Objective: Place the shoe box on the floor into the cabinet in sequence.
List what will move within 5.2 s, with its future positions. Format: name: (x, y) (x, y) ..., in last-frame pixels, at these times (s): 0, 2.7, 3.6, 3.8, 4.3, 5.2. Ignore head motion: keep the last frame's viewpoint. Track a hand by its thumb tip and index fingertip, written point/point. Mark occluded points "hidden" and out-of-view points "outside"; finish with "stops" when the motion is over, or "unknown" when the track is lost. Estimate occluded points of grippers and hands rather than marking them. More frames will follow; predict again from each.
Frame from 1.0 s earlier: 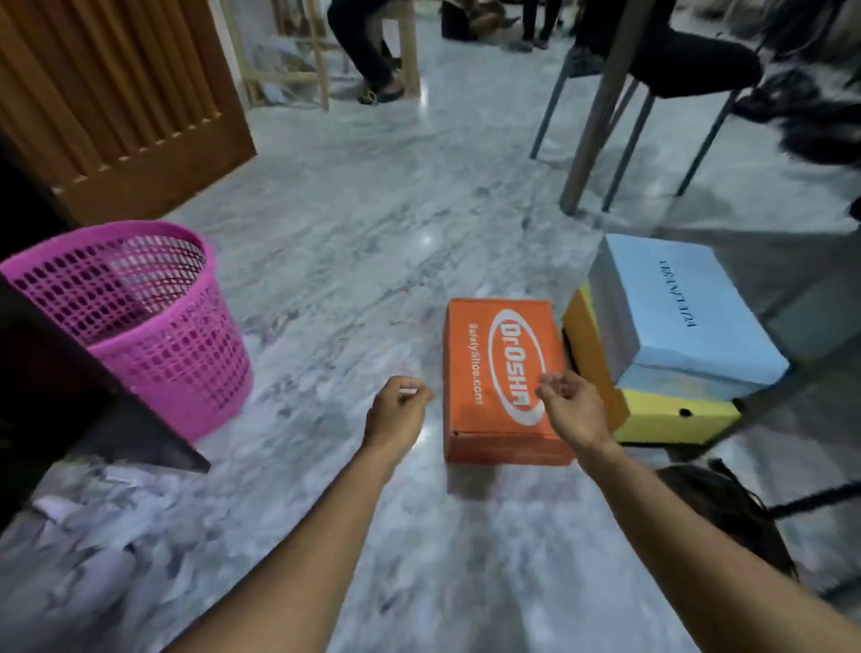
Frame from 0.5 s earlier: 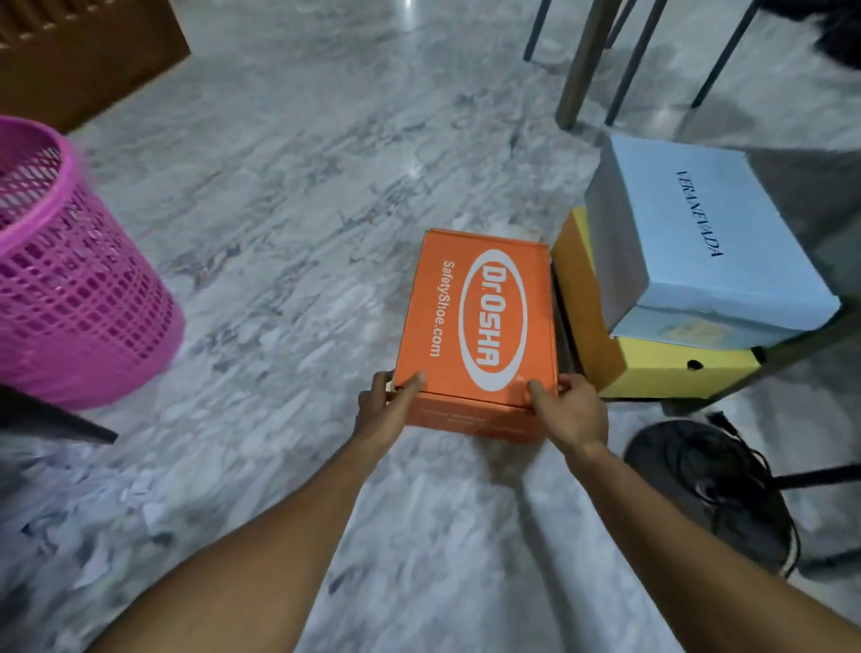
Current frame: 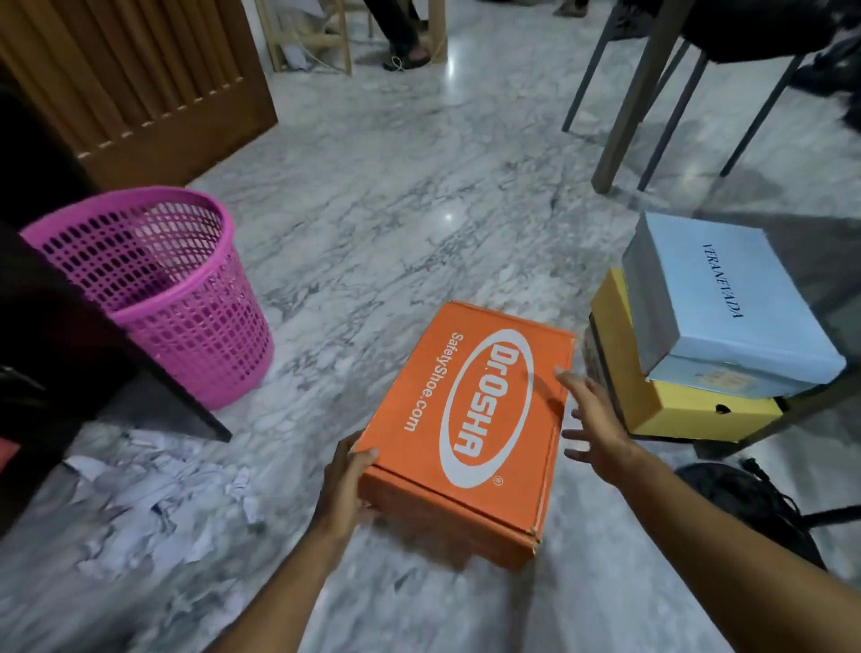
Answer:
light blue Veranevada shoe box: (722, 299) (722, 299) (722, 299) (722, 299) (709, 300) (427, 373)

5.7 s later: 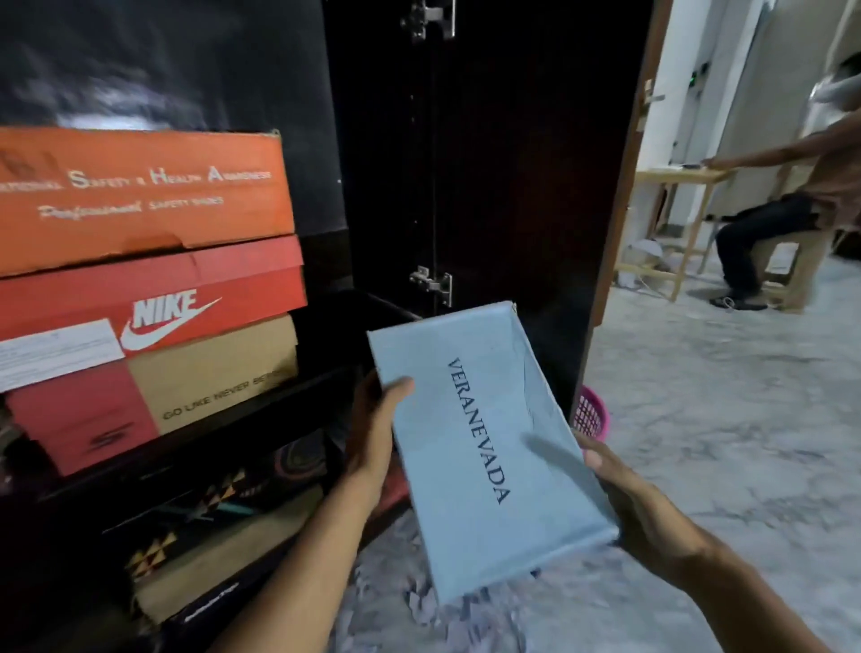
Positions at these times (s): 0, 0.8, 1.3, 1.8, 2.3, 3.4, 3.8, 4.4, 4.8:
light blue Veranevada shoe box: (487, 442) (373, 320) (361, 301) (339, 300) stops
yellow Lace Lynelle shoe box: outside outside outside outside outside outside outside (499, 444) (415, 284)
left hand: (413, 387)/(411, 375) (334, 329)/(325, 348) (339, 342)/(329, 348) (484, 429)/(493, 426) (835, 652)/outside outside (741, 548)/(717, 538) (439, 369)/(431, 358) (363, 255)/(352, 271)
right hand: (578, 462)/(557, 431) (396, 312)/(409, 332) (365, 343)/(371, 332) (552, 443)/(545, 428) outside outside outside (581, 496)/(565, 437) (487, 329)/(472, 325)

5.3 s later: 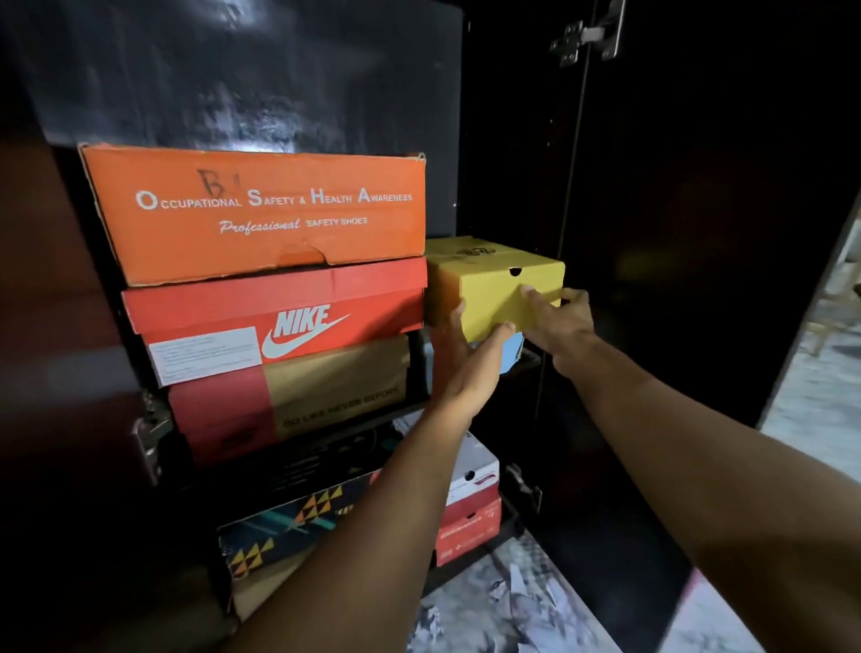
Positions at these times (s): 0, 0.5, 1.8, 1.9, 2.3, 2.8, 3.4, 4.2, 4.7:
black Skechers shoe box: hidden hidden outside outside outside outside (704, 628) (531, 229) (500, 226)
left hand: (511, 319)/(470, 296) (504, 338)/(490, 323) outside outside outside outside (709, 530)/(680, 483) (559, 231)/(528, 181) (503, 223)/(498, 184)
right hand: (521, 281)/(552, 295) (540, 325)/(537, 338) unknown

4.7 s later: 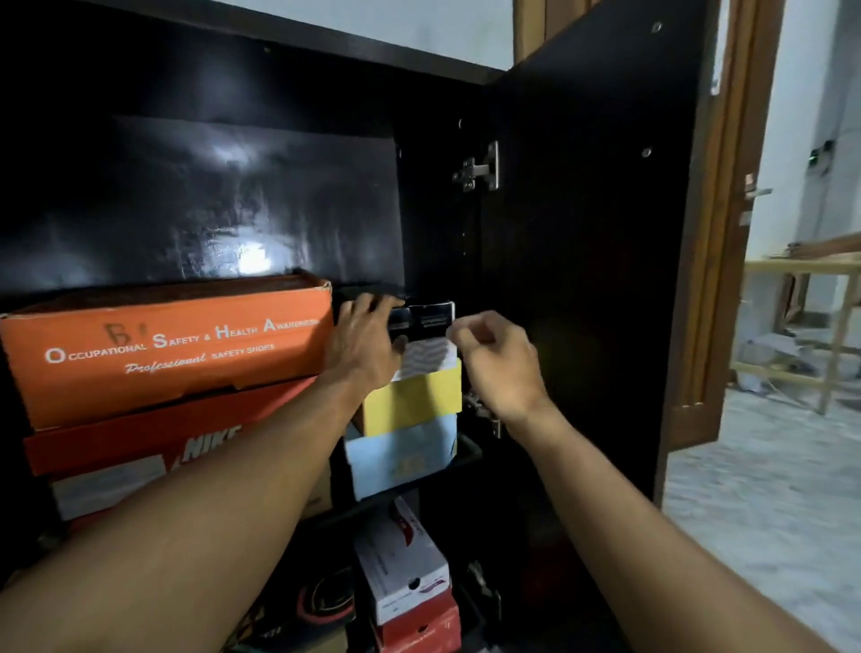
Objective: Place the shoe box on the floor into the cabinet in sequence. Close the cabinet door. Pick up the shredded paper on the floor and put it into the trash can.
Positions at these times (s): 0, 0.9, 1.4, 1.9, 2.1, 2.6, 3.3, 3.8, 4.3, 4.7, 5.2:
dark right cabinet door: (585, 337) (563, 307) (456, 281) (445, 275) (448, 277) (440, 287) (424, 322) (419, 318) outside stops
dark left cabinet door: hidden hidden outside outside outside (58, 339) (160, 379) (144, 371) outside stops
left hand: (403, 339)/(399, 303) (410, 346)/(383, 295) (336, 234)/(322, 204) unknown
right hand: (452, 330)/(449, 329) (610, 124)/(627, 82) (340, 136)/(405, 77) (315, 141)/(381, 86) (312, 140)/(374, 91) (369, 111)/(362, 110) (342, 139)/(333, 135) (331, 163)/(321, 156) (350, 342)/(351, 334) outside/(379, 652) outside

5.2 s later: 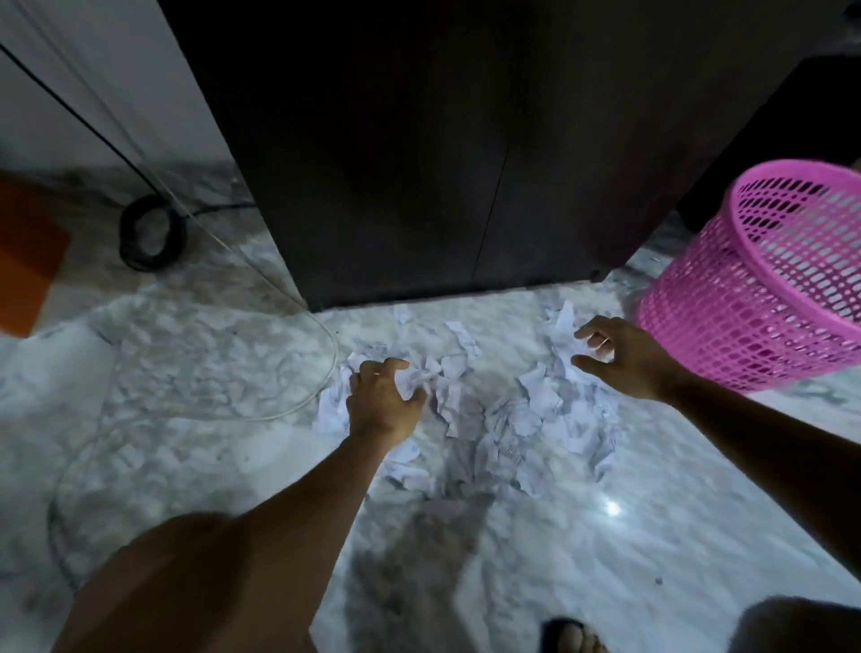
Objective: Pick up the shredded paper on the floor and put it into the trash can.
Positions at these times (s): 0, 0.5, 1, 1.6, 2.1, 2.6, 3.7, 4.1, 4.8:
bunch of torn white paper: (484, 411) (484, 411) (473, 397) (507, 352) outside (789, 246) (688, 325) stops
bunch of torn white paper: (464, 478) (464, 478) (464, 478) (464, 478) (464, 478) (464, 478) (499, 454) (486, 366) (488, 368)
left hand: (423, 391)/(409, 370) (438, 428)/(404, 370) (474, 427)/(448, 383) (508, 360)/(503, 337) (842, 179)/(845, 146) (826, 271)/(798, 221) (474, 489)/(446, 439) (472, 407)/(453, 370) (475, 359)/(450, 328)
right hand: (574, 365)/(580, 342) (543, 397)/(563, 334) (476, 438)/(479, 385) (510, 362)/(520, 344) outside (810, 287)/(841, 263) (492, 539)/(496, 458) (476, 427)/(485, 375) (497, 337)/(512, 303)

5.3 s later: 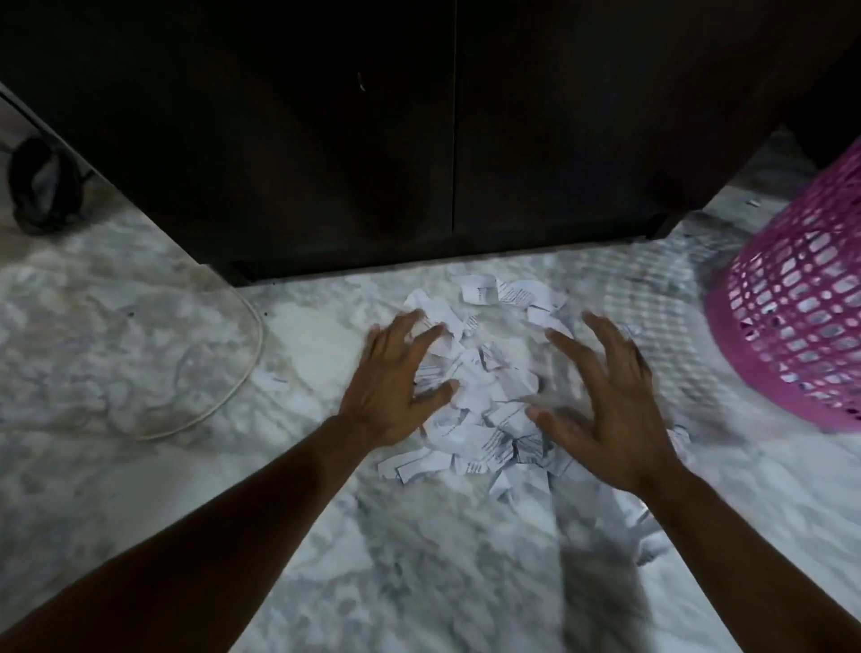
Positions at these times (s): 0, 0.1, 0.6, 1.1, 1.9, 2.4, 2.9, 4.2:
bunch of torn white paper: (482, 397) (493, 406) (494, 377) (504, 371) (495, 342) (485, 327) (476, 290) (646, 475)
left hand: (454, 379)/(438, 324) (476, 407)/(451, 334) (493, 452)/(455, 343) (479, 442)/(471, 321) (494, 398)/(485, 291) (493, 398)/(478, 276) (498, 338)/(466, 253) (650, 465)/(634, 459)
right hand: (532, 405)/(553, 333) (563, 452)/(603, 369) (517, 431)/(577, 330) (560, 452)/(603, 325) (534, 441)/(534, 299) (479, 407)/(512, 288) (469, 315)/(494, 250) (600, 469)/(631, 434)

